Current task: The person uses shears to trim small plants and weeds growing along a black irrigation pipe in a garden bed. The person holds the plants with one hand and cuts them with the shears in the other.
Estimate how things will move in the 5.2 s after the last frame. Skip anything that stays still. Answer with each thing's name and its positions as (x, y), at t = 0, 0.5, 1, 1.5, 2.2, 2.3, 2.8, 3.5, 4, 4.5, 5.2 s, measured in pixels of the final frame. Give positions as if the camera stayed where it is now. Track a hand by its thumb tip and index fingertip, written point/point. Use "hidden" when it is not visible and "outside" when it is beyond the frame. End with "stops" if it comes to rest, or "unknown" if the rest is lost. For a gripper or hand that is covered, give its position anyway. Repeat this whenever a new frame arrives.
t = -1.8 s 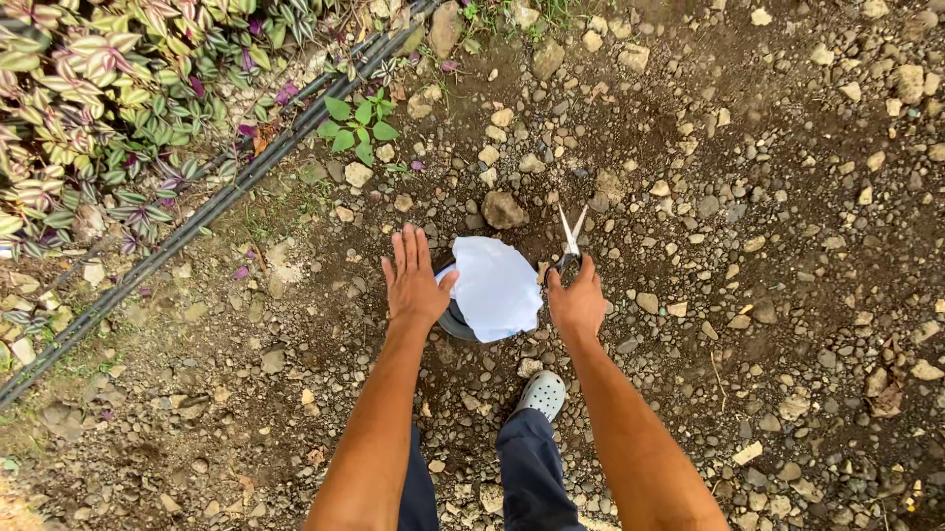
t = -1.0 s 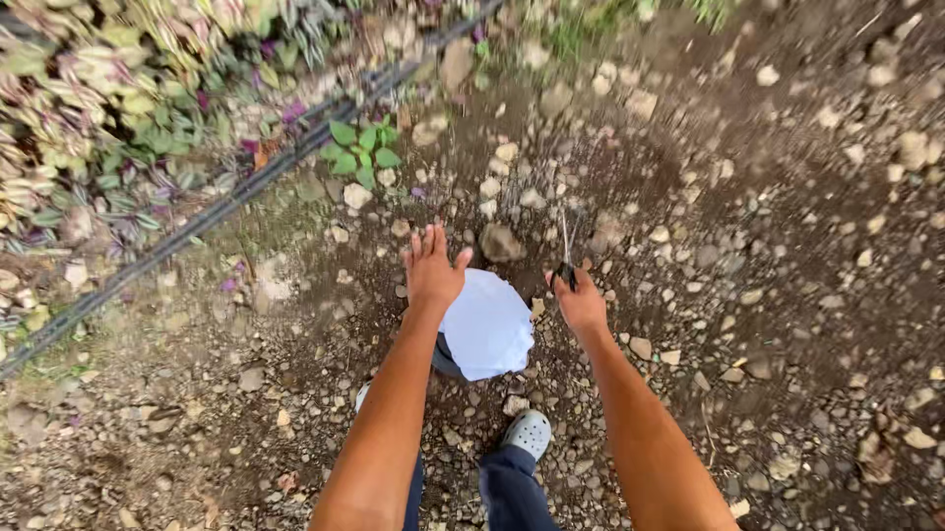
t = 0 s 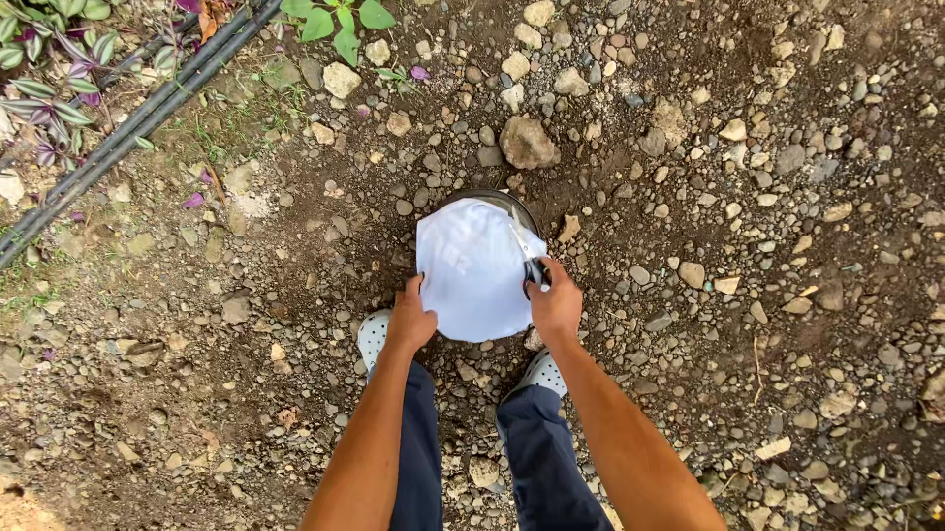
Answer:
black-handled scissors: (529, 258) (615, 189) outside outside (423, 90) (420, 93) (424, 106) (429, 104) (430, 96) (453, 133) (447, 139)
white cloth: (472, 271) (500, 320) stops
left hand: (432, 310)/(414, 275) (389, 222)/(325, 168) (360, 3)/outside outside (338, 111)/(322, 92) (335, 115)/(327, 115) (286, 103)/(266, 88) (303, 132)/(244, 89) (319, 128)/(270, 87) (344, 100)/(297, 59) (339, 101)/(295, 63)
right hand: (527, 283)/(544, 258) (581, 243)/(643, 212) (678, 88)/(790, 33) outside (453, 96)/(443, 79) (446, 95)/(434, 73) (444, 120)/(439, 99) (435, 131)/(439, 101) (438, 105)/(438, 89) (488, 139)/(476, 116) (484, 134)/(463, 124)

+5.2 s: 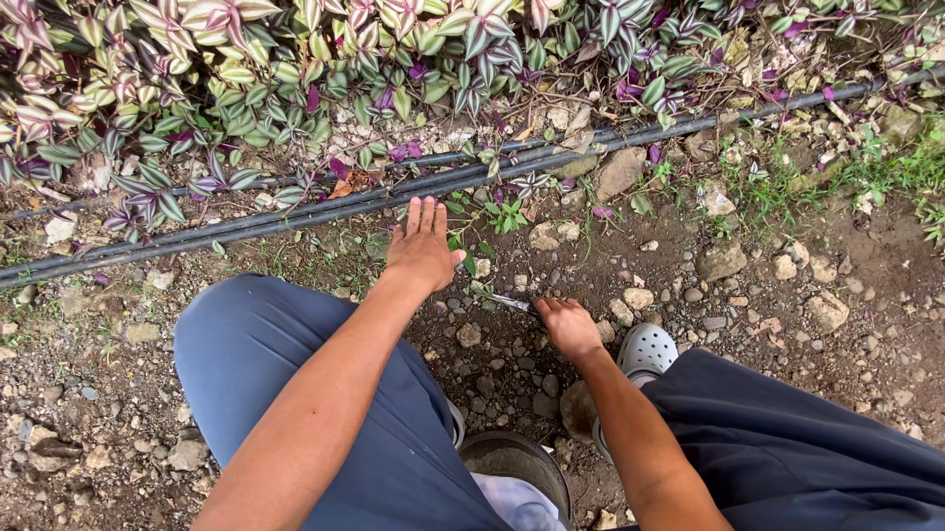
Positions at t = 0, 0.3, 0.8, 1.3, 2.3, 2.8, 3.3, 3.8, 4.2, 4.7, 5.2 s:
black-handled scissors: (521, 305) (550, 266) (526, 247) (489, 247) (465, 243) (459, 242) (448, 248) (440, 257) (407, 257) (433, 260) (570, 272)
right hand: (558, 317)/(541, 299) (560, 292)/(570, 274) (535, 269)/(544, 257) (491, 270)/(501, 253) (483, 265)/(484, 240) (481, 263)/(478, 243) (466, 269)/(465, 245) (457, 276)/(461, 254) (424, 277)/(422, 248) (455, 279)/(451, 259) (572, 297)/(582, 285)

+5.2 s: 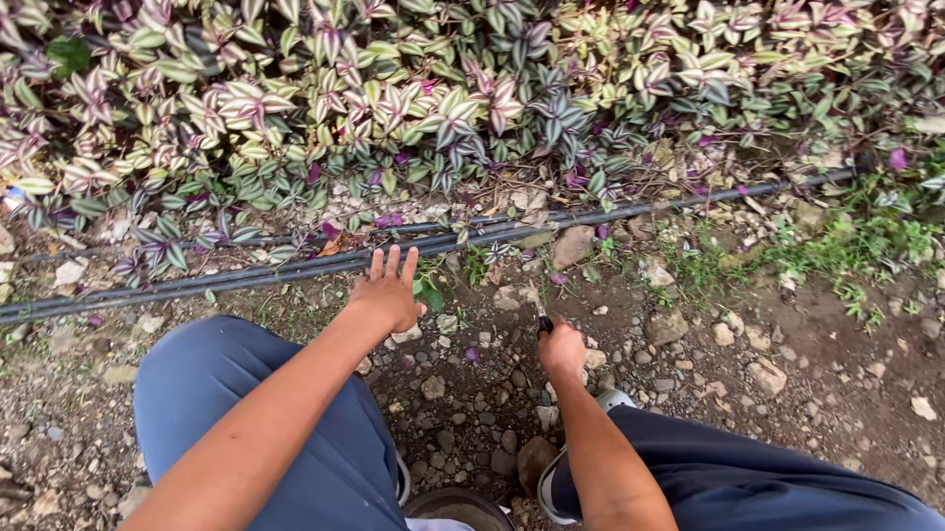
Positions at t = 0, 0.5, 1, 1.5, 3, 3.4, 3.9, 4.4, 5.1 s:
black-handled scissors: (542, 314) (543, 328) (530, 307) (519, 303) (565, 326) (564, 330) (566, 333) (567, 311) (579, 316)
left hand: (425, 302)/(415, 244) (496, 288)/(482, 235) (487, 273)/(469, 231) (476, 271)/(459, 233) (480, 279)/(467, 241) (492, 285)/(480, 248) unknown
right hand: (544, 335)/(553, 326) (546, 352)/(559, 329) (538, 329)/(545, 317) (525, 328)/(533, 313) (560, 350)/(581, 337) (562, 356)/(582, 344) (569, 357)/(578, 345) (561, 333)/(580, 323) (574, 339)/(591, 330)

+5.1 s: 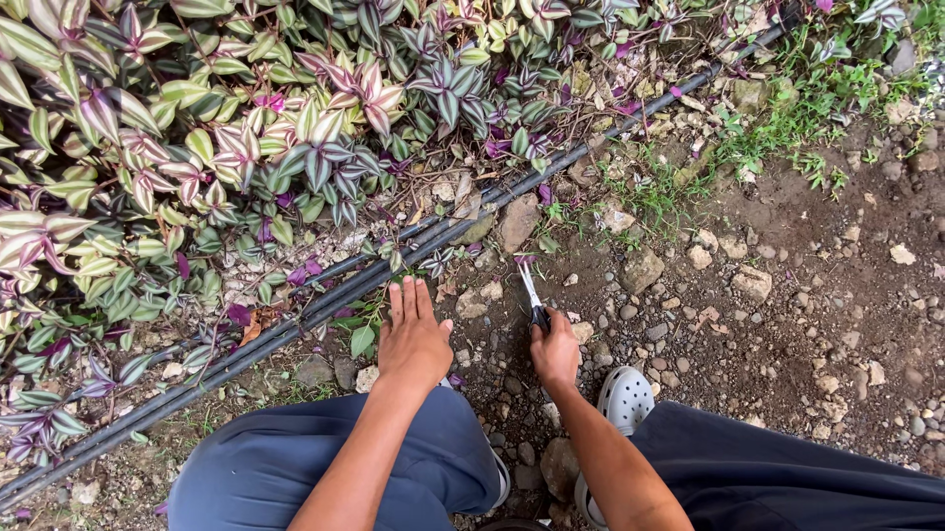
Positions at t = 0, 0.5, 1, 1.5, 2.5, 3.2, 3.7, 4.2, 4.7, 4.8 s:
black-handled scissors: (534, 301) (568, 286) (582, 265) (570, 266) (574, 243) (557, 267) (545, 290) (521, 288) (504, 305) (501, 316)
left hand: (446, 323)/(414, 281) (508, 317)/(478, 266) (528, 308)/(498, 259) (517, 308)/(486, 261) (507, 311)/(475, 268) (503, 316)/(473, 272) stops
right hand: (538, 328)/(552, 310) (566, 314)/(586, 302) (579, 290)/(597, 277) (572, 294)/(587, 277) (576, 270)/(581, 263) (555, 281)/(552, 279) (540, 307)/(535, 310) (522, 315)/(536, 296) (521, 329)/(521, 310) (519, 337)/(521, 314)

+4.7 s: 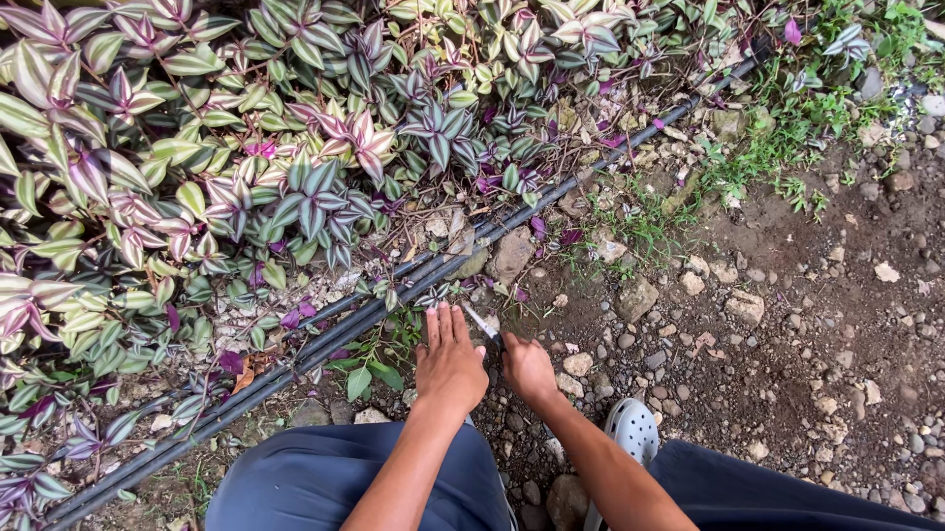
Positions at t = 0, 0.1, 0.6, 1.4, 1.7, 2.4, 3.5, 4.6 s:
black-handled scissors: (490, 332) (488, 343) (495, 306) (537, 323) (596, 312) (593, 293) (565, 276) (590, 280)
left hand: (480, 350)/(450, 306) (481, 349)/(451, 306) (480, 351)/(450, 307) (510, 341)/(485, 295) (549, 341)/(528, 292) (546, 293)/(539, 247) (519, 298)/(514, 252) (526, 298)/(519, 253)
right hand: (508, 356)/(507, 336) (506, 364)/(508, 341) (503, 333)/(512, 312) (548, 352)/(557, 324) (592, 341)/(616, 319) (594, 318)/(608, 298) (575, 297)/(580, 283) (585, 303)/(606, 289)

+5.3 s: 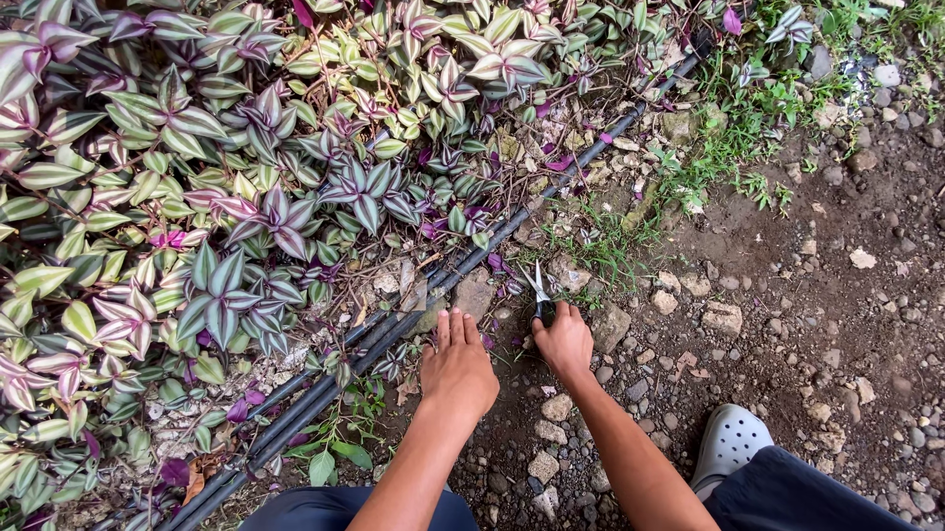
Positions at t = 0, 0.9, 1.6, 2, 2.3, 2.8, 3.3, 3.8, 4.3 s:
black-handled scissors: (540, 295) (529, 282) (569, 281) (586, 298) (571, 280) (600, 300) (604, 302) (596, 272) (606, 337)
right hand: (537, 321)/(561, 302) (537, 307)/(542, 285) (568, 305)/(585, 291) (587, 323)/(595, 307) (577, 302)/(584, 286) (594, 323)/(614, 311) (609, 324)/(617, 308) (599, 288)/(604, 273) (610, 366)/(624, 340)

